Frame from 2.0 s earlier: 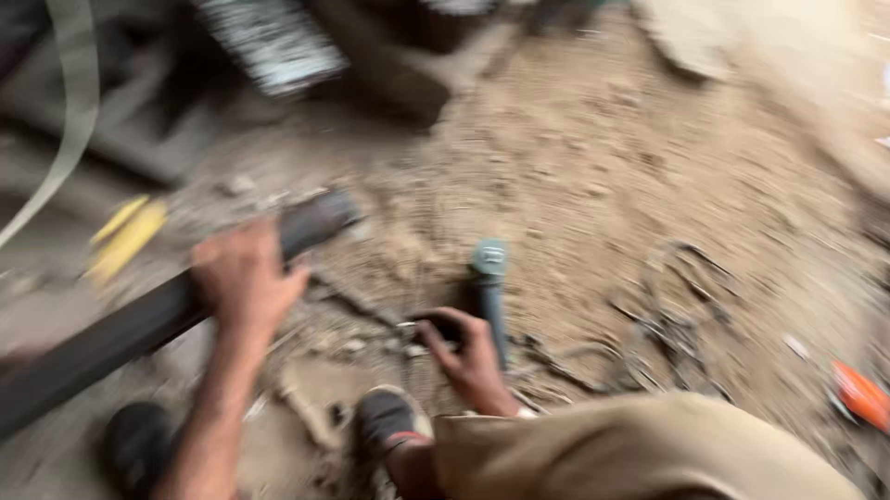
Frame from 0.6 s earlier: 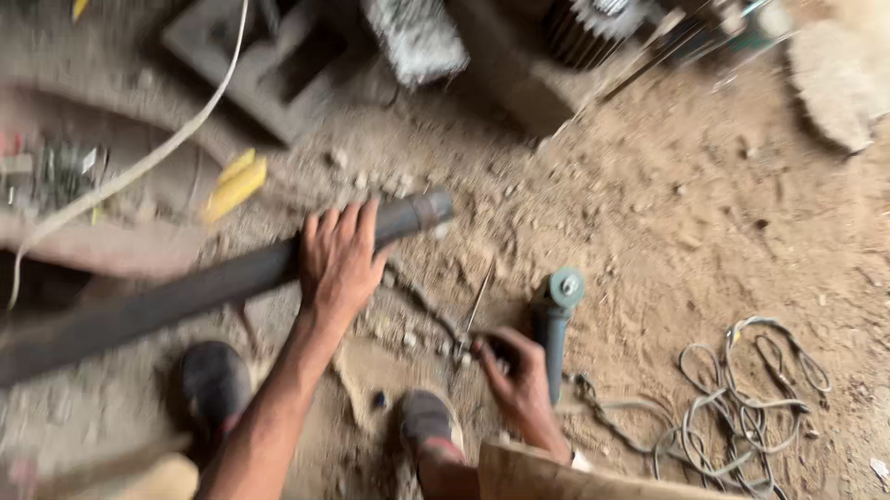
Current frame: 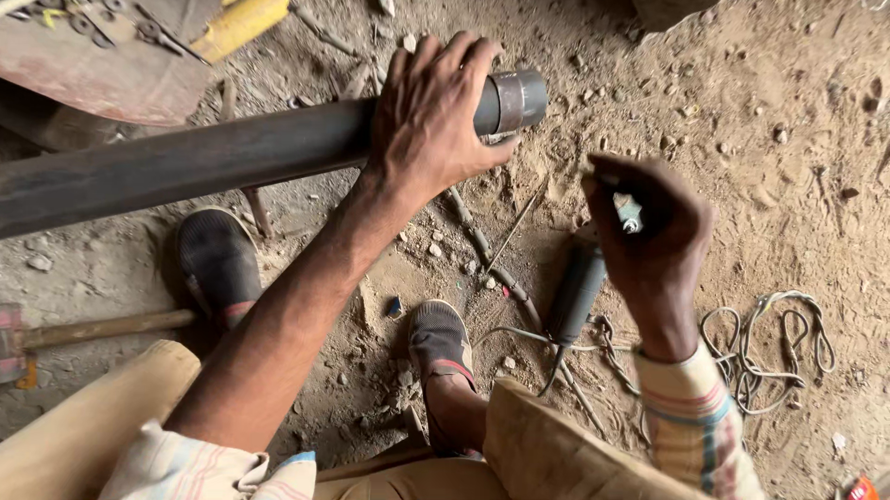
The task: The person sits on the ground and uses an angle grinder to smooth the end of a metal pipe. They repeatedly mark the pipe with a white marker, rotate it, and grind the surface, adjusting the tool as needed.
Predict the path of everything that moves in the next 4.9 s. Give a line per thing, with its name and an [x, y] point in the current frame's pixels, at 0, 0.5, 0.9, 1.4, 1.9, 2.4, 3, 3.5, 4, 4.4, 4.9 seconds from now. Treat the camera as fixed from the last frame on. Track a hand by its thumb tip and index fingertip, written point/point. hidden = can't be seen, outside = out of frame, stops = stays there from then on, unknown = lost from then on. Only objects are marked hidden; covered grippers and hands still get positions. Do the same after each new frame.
long dark metal pipe: [264, 150] [296, 151] [300, 153] [304, 154] [313, 155] [319, 154] [323, 154] [310, 156] stops
metal band ring: [509, 101] [510, 108] [512, 111] [513, 112] [514, 114] [515, 113] [517, 114] [519, 116] [521, 119] [521, 111] [524, 104]
small white chalk marker: [585, 164] [541, 87] [544, 84] [536, 93] [544, 93] [544, 96] [548, 92] hidden hidden hidden hidden
left hand: [506, 144]/[488, 44] [500, 133]/[480, 61] [500, 138]/[480, 74] [507, 141]/[485, 77] [511, 142]/[486, 79] [508, 143]/[489, 78] [511, 145]/[490, 80] [516, 144]/[491, 82] [523, 137]/[493, 87] [525, 134]/[498, 68] [524, 134]/[497, 52]
right hand: [594, 183]/[596, 166] [559, 86]/[552, 86] [561, 88]/[554, 82] [551, 92]/[545, 89] [557, 91]/[554, 89] [559, 95]/[555, 92] [564, 91]/[561, 90] [524, 96]/[525, 89] [524, 110]/[521, 97] [520, 110]/[523, 107] [525, 125]/[525, 115]

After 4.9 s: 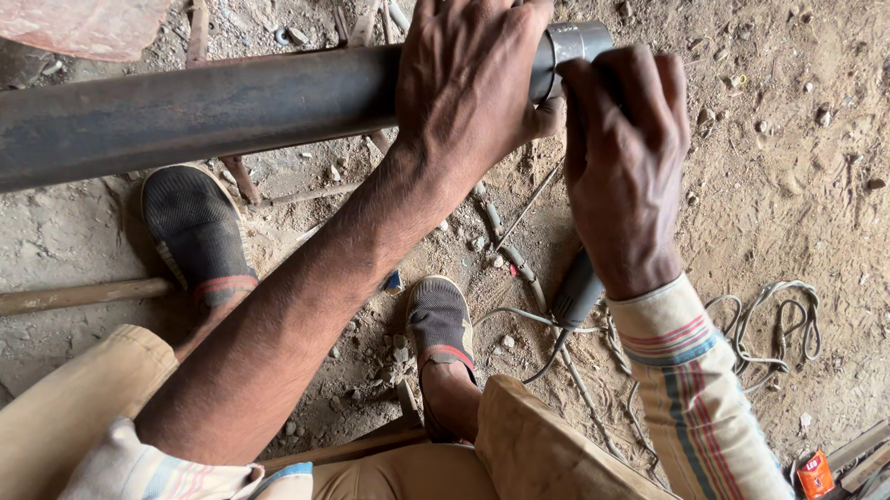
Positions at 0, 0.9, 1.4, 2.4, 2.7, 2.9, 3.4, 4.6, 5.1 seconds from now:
long dark metal pipe: [292, 100] [456, 107] [521, 115] stops
metal band ring: [563, 56] [585, 91] stops
small white chalk marker: hidden hidden hidden hidden hidden hidden [673, 253] [684, 258] [693, 214]
angle grinder: hidden [630, 247] [614, 248] [608, 241] [610, 241] [615, 242] [622, 239] [591, 218] [592, 218]
left hand: [556, 93]/outside [564, 184]/[569, 121] [613, 283]/[582, 257] [627, 298]/[624, 261] [632, 300]/[631, 275] [638, 299]/[639, 270] [639, 302]/[641, 268] [604, 273]/[599, 227] [607, 274]/[590, 226]
right hand: [571, 86]/[572, 74] [631, 266]/[607, 267] [576, 265]/[618, 263] [654, 246]/[627, 240] [655, 248]/[617, 241] [658, 242]/[613, 237] [661, 248]/[640, 236] [684, 269]/[676, 254] [693, 234]/[706, 223]

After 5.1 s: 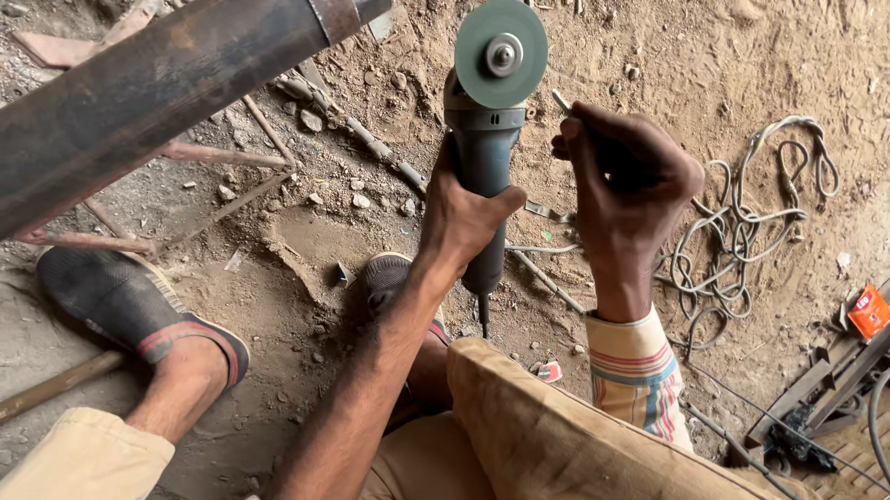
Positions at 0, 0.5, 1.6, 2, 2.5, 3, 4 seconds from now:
small white chalk marker: [562, 101] [539, 86] [537, 85] [537, 86] [535, 84] [534, 84] hidden
angle grinder: [485, 142] [489, 141] [488, 141] [487, 140] [486, 139] [485, 140] [455, 144]
left hand: [520, 196]/[492, 150] [516, 193]/[494, 150] [522, 194]/[494, 152] [520, 192]/[492, 152] [520, 193]/[489, 147] [519, 193]/[489, 152] [504, 175]/[473, 145]
right hand: [569, 124]/[580, 106] [551, 109]/[555, 91] [548, 107]/[546, 93] [543, 109]/[545, 95] [543, 110]/[541, 90] [543, 110]/[544, 91] [496, 218]/[519, 189]

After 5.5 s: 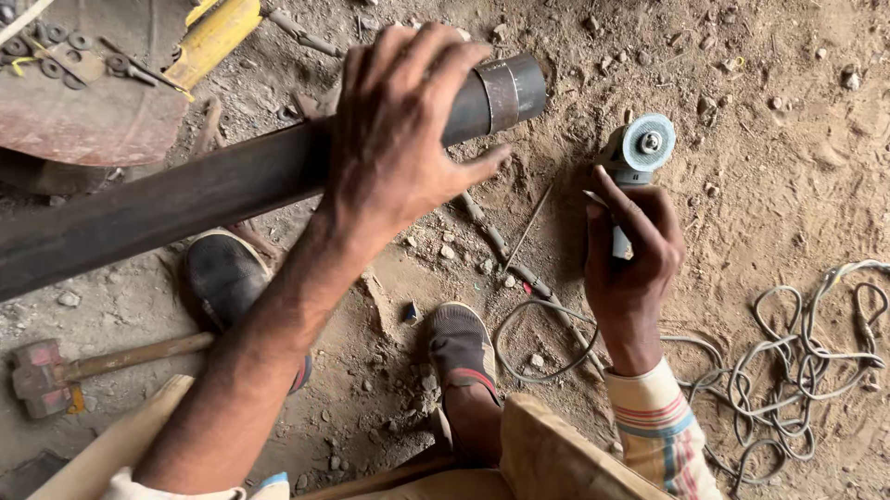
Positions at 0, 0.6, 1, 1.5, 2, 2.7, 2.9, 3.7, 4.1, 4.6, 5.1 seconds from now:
long dark metal pipe: [264, 174] [287, 165] [292, 164] [291, 165] [287, 166] [282, 169] [282, 167] [294, 161] [291, 164] [265, 167] [284, 165]
metal band ring: [499, 96] [501, 96] [504, 98] [509, 94] [512, 92] [517, 88] [518, 89] [511, 81] [510, 89] stops
small white chalk marker: hidden [598, 110] [591, 116] [575, 71] [548, 62] [486, 61] [483, 63] [494, 100] [563, 142] [587, 160] [575, 133]
left hand: [497, 151]/[473, 55] [502, 131]/[481, 64] [504, 131]/[483, 59] [506, 134]/[485, 51] [508, 136]/[485, 45] [521, 124]/[482, 35] [522, 123]/[480, 33] [520, 109]/[483, 31] [459, 146]/[444, 37] [459, 147]/[433, 68] [520, 141]/outside
right hand: [596, 202]/[599, 169] [599, 125]/[606, 100] [589, 125]/[597, 109] [589, 92]/[596, 74] [567, 60]/[559, 56] [502, 54]/[506, 49] [499, 59]/[501, 49] [511, 103]/[511, 93] [580, 146]/[578, 140] [602, 163]/[600, 152] [589, 135]/[587, 131]

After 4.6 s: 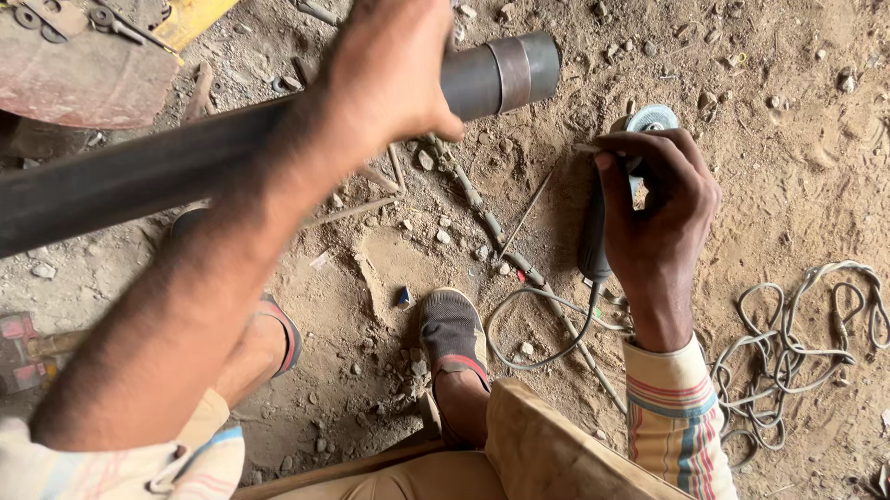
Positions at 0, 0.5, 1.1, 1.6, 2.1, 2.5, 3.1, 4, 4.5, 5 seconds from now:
long dark metal pipe: [250, 142] [272, 139] [290, 133] [280, 133] [266, 136] [271, 134] [277, 134] [262, 135] [352, 122] [379, 108]
small white chalk marker: [587, 149] [577, 120] [575, 119] [525, 65] [494, 52] hidden hidden [576, 146] [571, 151] [565, 155]
left hand: [456, 131]/[432, 45] [519, 127]/outside [512, 111]/[498, 24] [516, 103]/[499, 7] [523, 98]/[497, 12] [514, 108]/[494, 19] [529, 99]/outside [449, 120]/[426, 33] [441, 141]/[417, 83] [494, 124]/outside
right hand: [602, 153]/[601, 142] [591, 123]/[589, 119] [594, 120]/[591, 116] [544, 61]/[540, 59] [510, 53]/[505, 48] [508, 62]/[499, 47] [527, 103]/[528, 93] [585, 154]/[587, 146] [586, 177]/[593, 149] [574, 181]/[583, 150]

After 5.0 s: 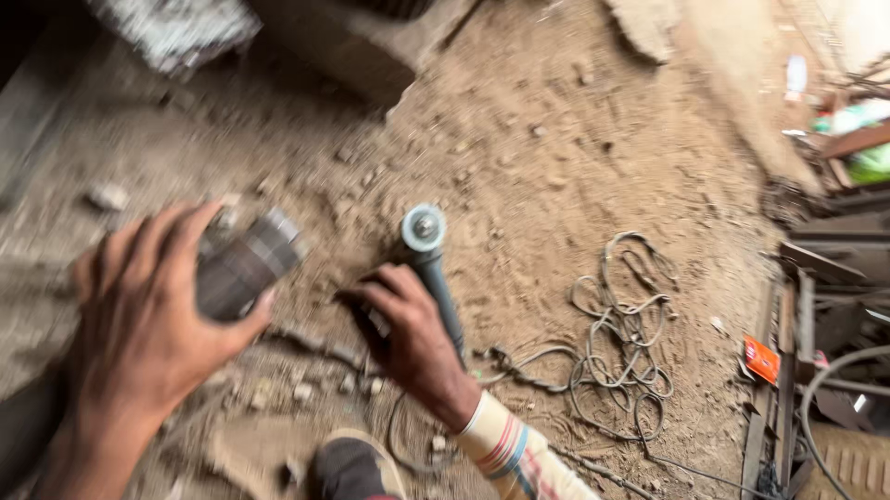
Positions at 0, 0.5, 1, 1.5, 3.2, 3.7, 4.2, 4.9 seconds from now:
long dark metal pipe: [139, 347] [18, 428] [33, 420] [27, 422] [22, 424] [27, 422] [44, 408] [37, 415]
metal band ring: [259, 256] [259, 256] [260, 252] [262, 250] [252, 240] [264, 248] [266, 232] [260, 250]
left hand: [268, 300]/[211, 202] [293, 278]/[227, 207] [280, 268]/[229, 234] [282, 269]/[228, 230] [280, 247]/[158, 183] [290, 262]/[178, 191] [287, 247]/[207, 192] [281, 299]/[175, 212]
right hand: [356, 312]/[346, 290] [350, 305]/[341, 293] [347, 306]/[341, 296] [342, 292]/[336, 285] [242, 275]/[243, 272] [222, 246]/[218, 245] [243, 282]/[243, 277] [349, 274]/[348, 270]

